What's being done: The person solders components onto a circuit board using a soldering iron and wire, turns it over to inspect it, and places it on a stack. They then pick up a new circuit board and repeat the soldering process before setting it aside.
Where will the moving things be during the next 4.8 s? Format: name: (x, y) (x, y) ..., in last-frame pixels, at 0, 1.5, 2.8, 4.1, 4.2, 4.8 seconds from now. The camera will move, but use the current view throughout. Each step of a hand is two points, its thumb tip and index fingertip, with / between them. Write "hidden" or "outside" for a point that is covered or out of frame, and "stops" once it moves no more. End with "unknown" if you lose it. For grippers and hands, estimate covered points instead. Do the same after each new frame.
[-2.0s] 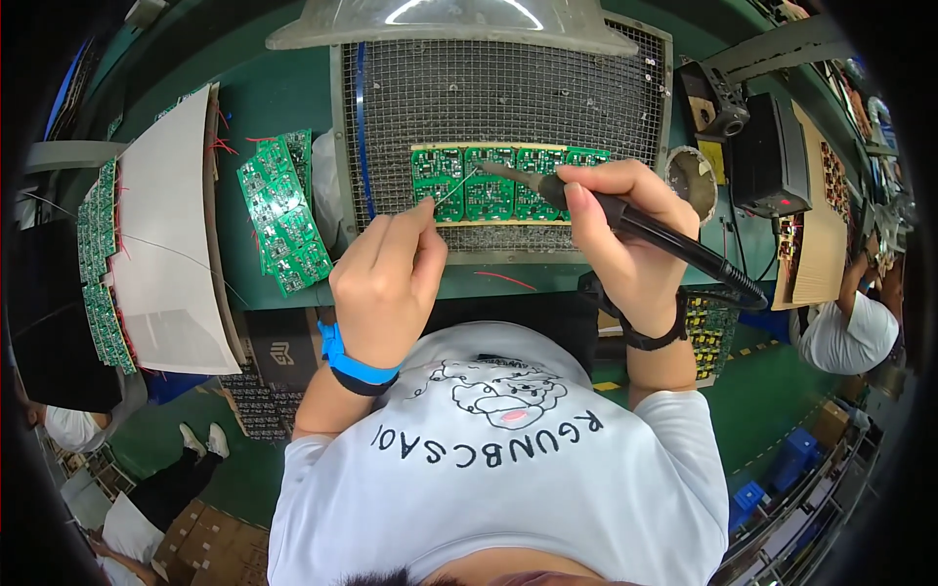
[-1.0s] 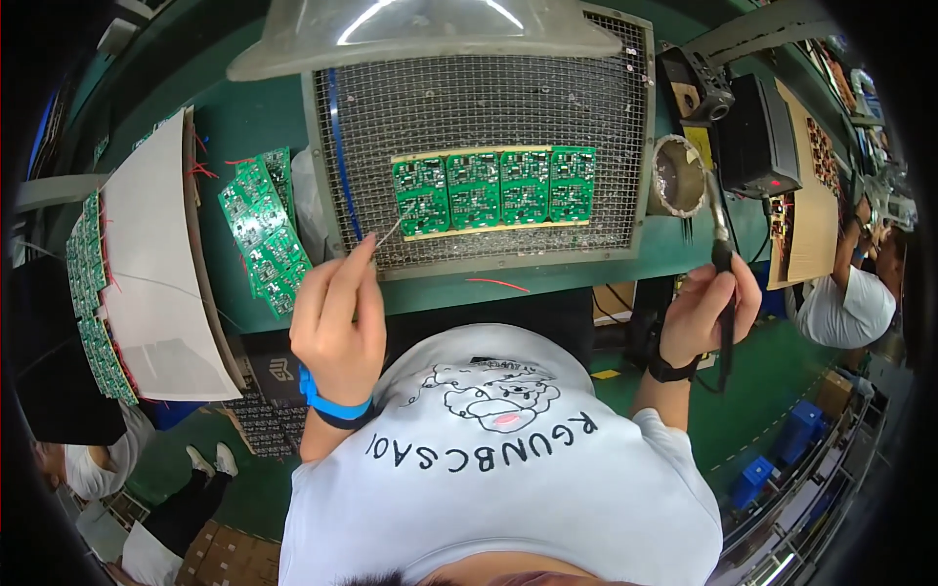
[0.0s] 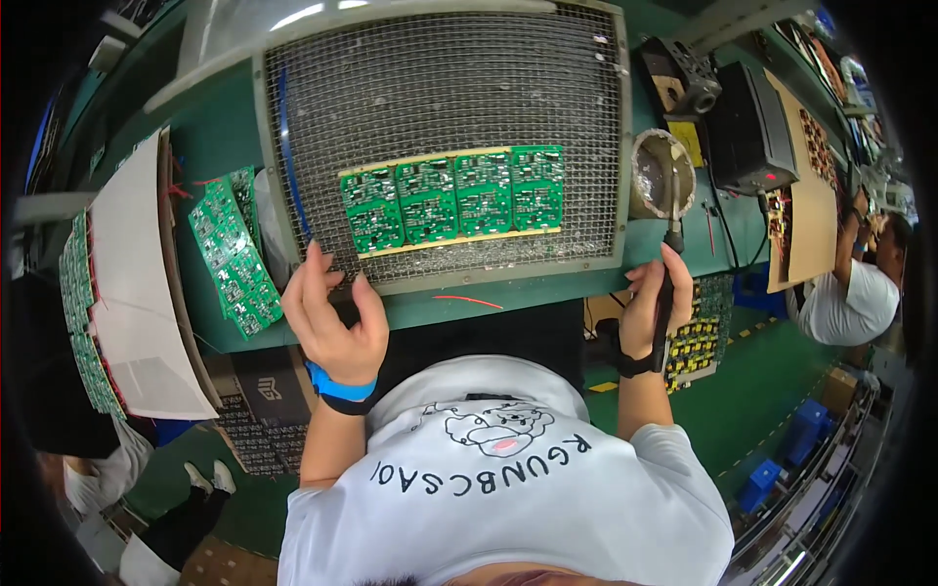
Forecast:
black soldering iron: (673, 246) (662, 255) hidden (624, 232) (622, 233) (693, 213)
thin silver solder wire: hidden hidden (171, 265) (514, 280) (523, 289) (431, 224)
green circuit board with yellow edges: (454, 199) (460, 244) hidden hidden hidden hidden
left hand: (351, 276)/(308, 244) (372, 300)/(332, 240) (269, 277)/(182, 263) (470, 321)/(492, 284) (490, 334)/(505, 308) (394, 275)/(405, 255)
right hand: (653, 265)/(662, 245) (558, 305)/(630, 280) outside (562, 267)/(601, 252) (560, 276)/(604, 260) (708, 244)/(707, 202)

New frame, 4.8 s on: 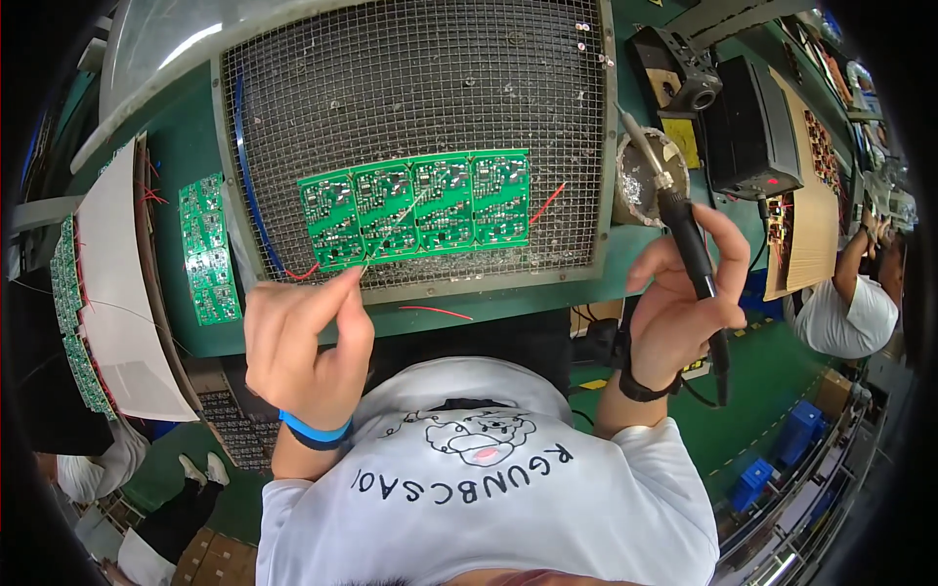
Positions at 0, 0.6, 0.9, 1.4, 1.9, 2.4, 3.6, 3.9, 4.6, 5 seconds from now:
black soldering iron: (682, 223) (645, 240) (649, 239) (630, 245) (625, 243) (634, 233) (641, 243) (640, 247) (625, 243) (633, 244)
thin silver solder wire: (388, 234) (418, 204) (439, 202) (457, 231) (456, 228) (451, 224) (437, 229) (447, 234) stops
left hand: (353, 288)/(358, 270) (373, 265)/(383, 245) (387, 266)/(404, 247) (404, 292)/(421, 273) (404, 293)/(418, 274) (400, 292)/(415, 269) (389, 290)/(405, 272) (391, 295)/(410, 275) (402, 277)/(420, 257) (397, 283)/(414, 264)
right hand: (696, 260)/(699, 210) (650, 257)/(658, 222) (658, 260)/(663, 222) (633, 257)/(639, 226) (615, 247)/(619, 220) (633, 237)/(630, 211) (647, 248)/(646, 223) (653, 260)/(651, 232) (619, 247)/(620, 218) (632, 247)/(634, 218)

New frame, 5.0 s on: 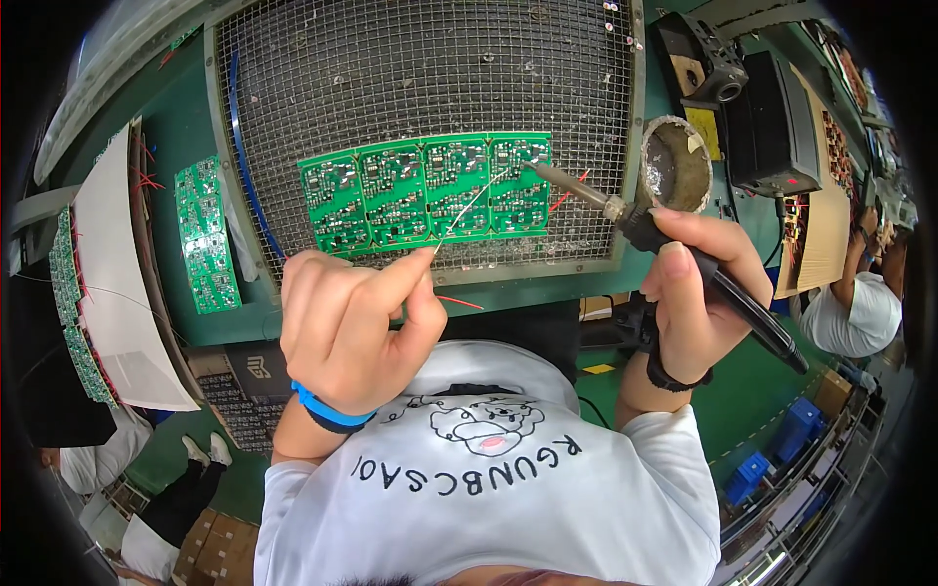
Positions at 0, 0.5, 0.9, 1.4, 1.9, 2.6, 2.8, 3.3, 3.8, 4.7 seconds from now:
black soldering iron: (657, 240) (704, 254) (699, 243) (706, 246) (700, 237) (711, 247) (711, 247) (714, 249) (714, 242) (701, 239)
thin silver solder wire: (460, 214) (454, 220) (474, 221) (384, 234) (393, 195) (421, 231) (423, 224) (393, 231) (359, 222) (366, 211)
left hand: (404, 272)/(424, 254) (396, 279)/(417, 261) (403, 274)/(432, 261) (351, 281)/(360, 262) (347, 260)/(354, 240) (375, 281)/(394, 262) (367, 284)/(387, 267) (351, 291)/(357, 274) (317, 278)/(321, 260) (328, 276)/(328, 258)
right hand: (655, 244)/(659, 213) (714, 271)/(721, 243) (702, 263)/(714, 241) (706, 265)/(717, 242) (702, 253)/(712, 233) (717, 263)/(723, 241) (717, 264)/(725, 239) (708, 264)/(719, 244) (717, 265)/(727, 242) (708, 267)/(716, 236)

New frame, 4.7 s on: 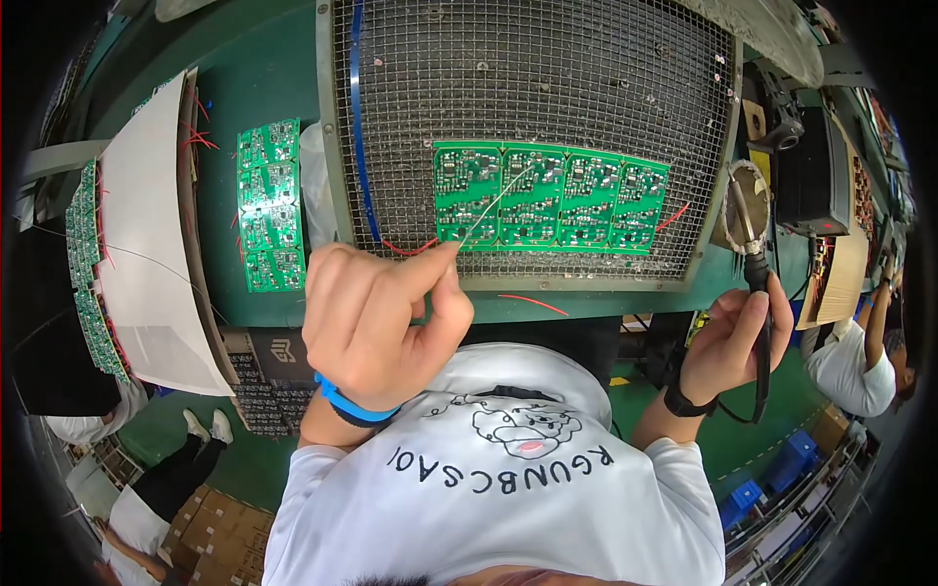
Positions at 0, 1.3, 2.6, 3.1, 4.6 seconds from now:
black soldering iron: (756, 272) (759, 272) (673, 277) (664, 282) (719, 230)
thin silver solder wire: (490, 207) (444, 237) hidden (410, 218) (387, 193)
green circuit board with red leads: (558, 198) (558, 198) (558, 198) (558, 198) (573, 212)
left hand: (432, 268)/(448, 249) (389, 286)/(401, 268) unknown
right hand: (760, 297)/(768, 271) (762, 297)/(770, 270) (663, 309)/(689, 268) (658, 315)/(678, 274) (629, 261)/(696, 241)

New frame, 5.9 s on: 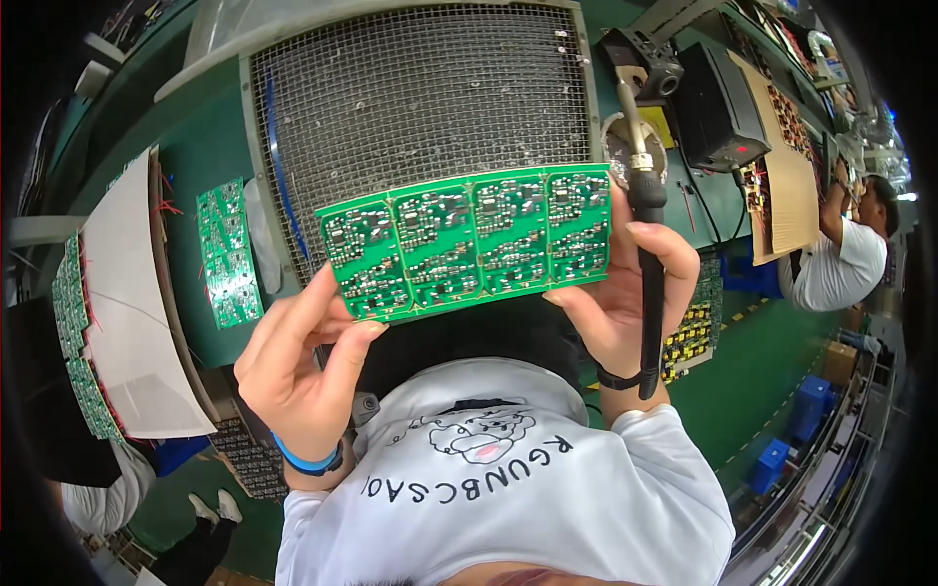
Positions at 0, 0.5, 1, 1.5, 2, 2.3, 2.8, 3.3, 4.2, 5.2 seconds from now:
black soldering iron: (646, 205) (654, 159) (659, 115) (661, 77) (611, 174) (554, 198) (597, 224) (631, 201) (598, 255) (530, 294)
thin silver solder wire: hidden hidden (170, 272) hidden hidden hidden hidden hidden (262, 188) (246, 201)
green circuit board with red leads: (472, 242) (678, 145) hidden hidden hidden hidden hidden hidden hidden hidden
green circuit board with red leads: (227, 253) (227, 253) (227, 253) (172, 354) (445, 198) (493, 226) (488, 224) (447, 199) (440, 186) (442, 188)
left hand: (371, 323)/(325, 265) (385, 319)/(346, 252) (258, 281)/(187, 249) (236, 322)/(147, 281) (381, 241)/(323, 181) (400, 230)/(363, 172) (460, 180)/(455, 140) (348, 205)/(330, 183) (369, 237)/(344, 231) unknown
right hand: (544, 300)/(632, 220) (761, 185)/(745, 140) outside (613, 168)/(641, 95) (546, 242)/(575, 188) (499, 266)/(526, 212) (505, 290)/(551, 231) (560, 308)/(621, 214) (521, 296)/(535, 287) (500, 313)/(513, 327)

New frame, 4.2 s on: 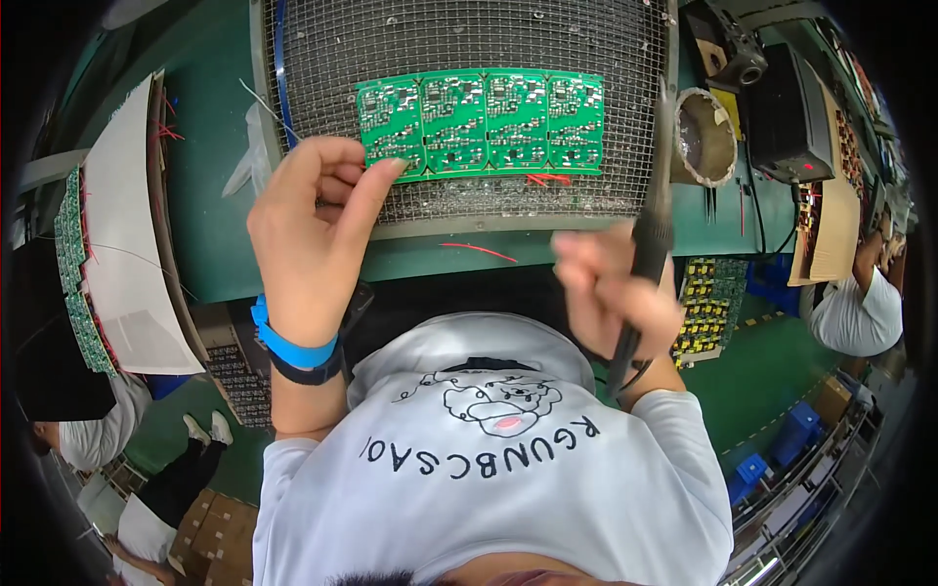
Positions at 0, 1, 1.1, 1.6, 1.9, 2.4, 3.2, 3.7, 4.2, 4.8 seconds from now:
black soldering iron: (651, 242) (562, 262) (559, 267) (543, 263) (552, 263) (561, 267) (578, 276) (849, 103) (776, 12) (635, 126)
thin silver solder wire: (267, 108) (247, 122) (244, 125) (248, 128) (242, 120) (441, 205) (450, 228) (326, 189) (198, 160) (282, 129)
short red wire: (479, 249) (479, 249) (479, 249) (479, 249) (476, 248) (485, 264) (498, 298) (793, 11) hidden hidden
right hand: (554, 266)/(575, 262) (524, 275)/(536, 295) (519, 283)/(533, 297) (506, 271)/(527, 294) (511, 268)/(530, 291) (515, 271)/(529, 291) (520, 289)/(538, 301) (812, 66)/(819, 54) (738, 17)/(746, 1) (580, 166)/(611, 154)

